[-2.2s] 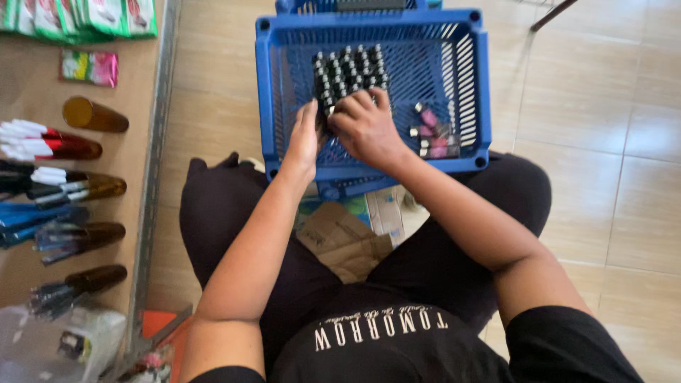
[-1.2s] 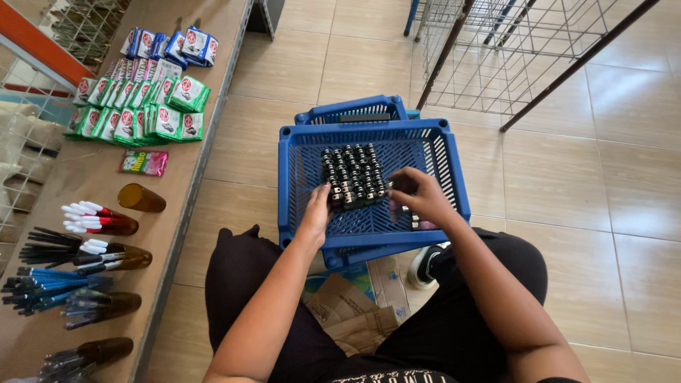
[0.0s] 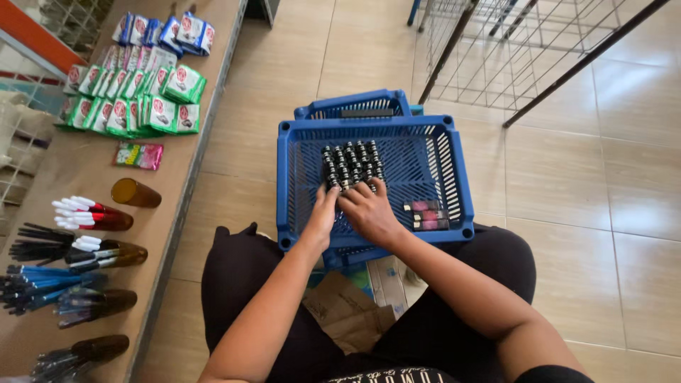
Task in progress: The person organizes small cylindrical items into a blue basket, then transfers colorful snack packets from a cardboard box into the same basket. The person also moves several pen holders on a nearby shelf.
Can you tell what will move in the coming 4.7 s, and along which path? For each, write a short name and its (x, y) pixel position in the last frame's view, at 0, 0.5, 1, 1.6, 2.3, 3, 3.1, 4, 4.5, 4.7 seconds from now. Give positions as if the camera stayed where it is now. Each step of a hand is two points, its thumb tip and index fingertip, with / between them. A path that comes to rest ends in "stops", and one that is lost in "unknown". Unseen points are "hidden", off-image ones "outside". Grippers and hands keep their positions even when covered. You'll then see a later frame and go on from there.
black tray filled with lighters: (352, 169) (350, 168) (350, 172) (351, 173) (352, 169) (343, 159) (343, 159) (352, 161) stops
pink lighter: (421, 206) (421, 206) (414, 205) (405, 204) (405, 173) (307, 197) (305, 199) (382, 156) (387, 155) (403, 158)
left hand: (334, 184)/(332, 174) (332, 185)/(330, 177) (330, 186)/(328, 177) (328, 186)/(328, 177) (327, 180)/(329, 172) (311, 177)/(313, 171) (311, 178)/(313, 171) (333, 198)/(327, 200) (336, 201)/(328, 201) (343, 206)/(325, 198)
right hand: (347, 206)/(340, 197) (342, 208)/(335, 200) (412, 200)/(422, 188) (403, 211)/(408, 200) (413, 165)/(417, 150) (340, 192)/(335, 182) (338, 195)/(332, 186) (409, 153)/(413, 143) (412, 150)/(417, 136) (420, 141)/(416, 134)

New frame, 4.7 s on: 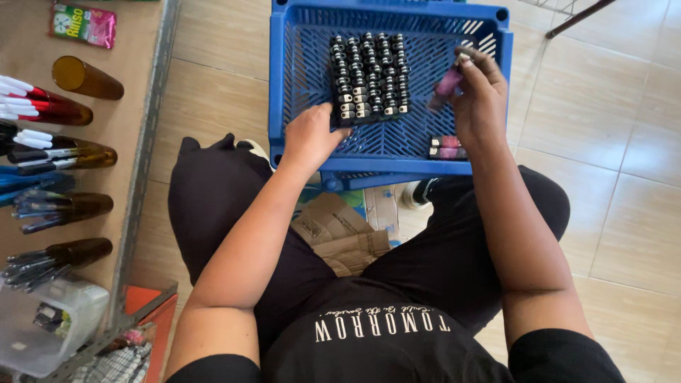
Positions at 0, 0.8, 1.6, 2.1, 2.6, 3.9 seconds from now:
black tray filled with lighters: (369, 79) (368, 84) (357, 89) (359, 89) (357, 84) (347, 91)
pink lighter: (448, 83) (410, 100) (416, 92) (409, 90) (405, 106) (379, 109)
left hand: (350, 132)/(330, 119) (333, 80)/(339, 73) (316, 67)/(320, 68) (319, 92)/(301, 86) (310, 75)/(311, 76) (317, 65)/(324, 67)
right hand: (464, 63)/(460, 53) (400, 97)/(397, 89) (406, 97)/(409, 72) (398, 99)/(393, 81) (398, 118)/(393, 98) (371, 103)/(385, 80)

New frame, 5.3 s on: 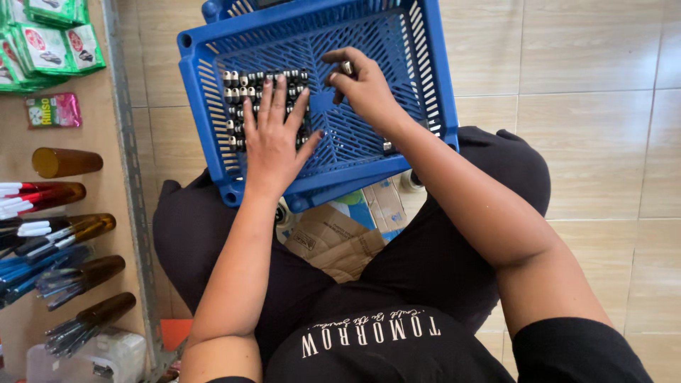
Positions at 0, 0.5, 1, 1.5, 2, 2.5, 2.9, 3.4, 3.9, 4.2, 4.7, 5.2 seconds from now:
black tray filled with lighters: (267, 111) (264, 112) (254, 114) (254, 111) (296, 102) (306, 102) (306, 106) (286, 95) (293, 96) (289, 99) (292, 96) (279, 107)
pink lighter: (344, 77) (319, 86) (308, 91) (319, 111) (349, 80) (380, 104) (362, 108) (343, 76) (354, 66) (333, 79) (333, 81) hidden
left hand: (319, 133)/(304, 89) (214, 98)/(188, 81) (183, 97)/(208, 86) (182, 98)/(203, 87) (234, 115)/(257, 102) (235, 88)/(260, 77) (242, 92)/(264, 93) (235, 109)/(254, 111) (225, 88)/(239, 69) (223, 92)/(248, 68) (263, 86)/(242, 68) (276, 98)/(234, 64)
right hand: (330, 78)/(322, 59) (306, 95)/(300, 65) (291, 95)/(283, 64) (306, 118)/(300, 104) (336, 87)/(326, 74) (373, 119)/(372, 94) (357, 122)/(356, 120) (330, 81)/(322, 66) (335, 71)/(329, 42) (315, 79)/(307, 45) (314, 79)/(312, 49) (307, 99)/(290, 68)

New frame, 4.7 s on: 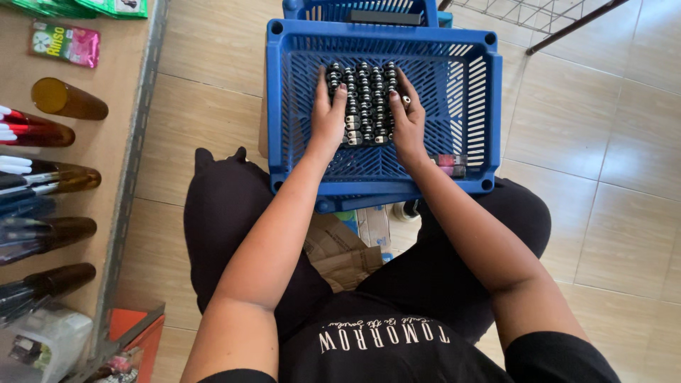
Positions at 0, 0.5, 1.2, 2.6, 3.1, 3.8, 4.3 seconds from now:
pink lighter: (405, 102) hidden hidden hidden (405, 122) (412, 119) (423, 68)
left hand: (342, 88)/(324, 68) (366, 96)/(345, 59) (368, 107)/(363, 74) (314, 77)/(335, 76) (315, 77)/(324, 72) (314, 78)/(324, 74) (327, 70)/(323, 63)
right hand: (392, 95)/(397, 72) (392, 105)/(392, 77) (374, 113)/(372, 88) (376, 147)/(381, 94) (384, 149)/(392, 90) (389, 145)/(403, 85) (409, 66)/(416, 43)

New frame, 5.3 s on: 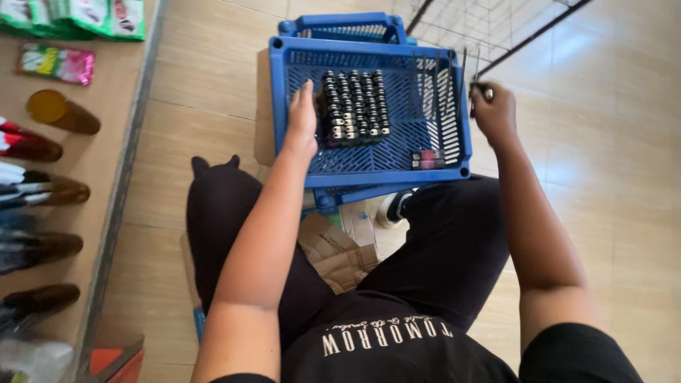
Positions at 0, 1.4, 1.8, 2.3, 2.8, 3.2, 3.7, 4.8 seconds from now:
black tray filled with lighters: (355, 107) (352, 101) (339, 105) (339, 110) (345, 102) (337, 108) (329, 112) (327, 113)
black slotted plastic tray: (444, 94) (390, 99) stops
pink lighter: (484, 97) (398, 118) (379, 138) (379, 145) (382, 144) (380, 148) (366, 149) (411, 111)
left hand: (305, 82)/(314, 81) (313, 98)/(323, 97) (292, 124)/(295, 122) (294, 128)/(295, 127) (299, 111)/(295, 115) (294, 116)/(302, 128) (292, 115)/(295, 129) (325, 119)/(286, 91)
right hand: (474, 88)/(473, 85) (387, 115)/(383, 111) (370, 141)/(372, 138) (370, 148)/(368, 147) (369, 149)/(366, 151) (368, 150)/(362, 147) (354, 153)/(350, 153) (412, 108)/(415, 89)

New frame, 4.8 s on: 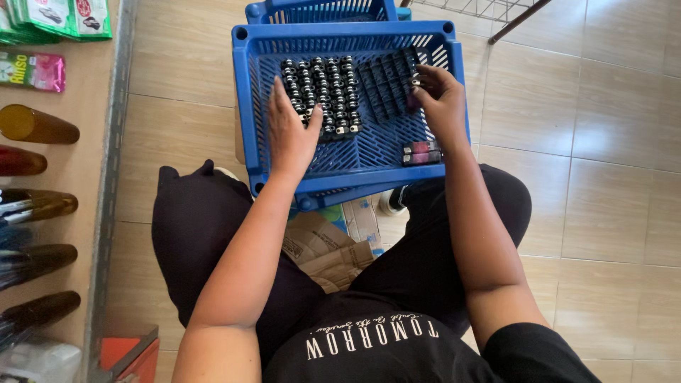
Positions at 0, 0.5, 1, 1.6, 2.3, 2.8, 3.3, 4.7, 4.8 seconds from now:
pink lighter: (414, 91) (397, 76) (390, 75) (384, 76) (382, 70) (379, 73) stops
reddish-pink lighter: (421, 148) (421, 148) (421, 148) (421, 148) (421, 148) (421, 148) (411, 145) (378, 87) (380, 84)
left hand: (318, 105)/(275, 76) (331, 112)/(299, 75) (330, 111)/(300, 76) unknown
right hand: (416, 88)/(418, 66) (413, 78)/(408, 64) (399, 80)/(390, 62) (390, 81)/(379, 54) (380, 73)/(390, 50) (375, 78)/(388, 58) (415, 150)/(412, 135) (388, 85)/(400, 75) (387, 82)/(406, 70)

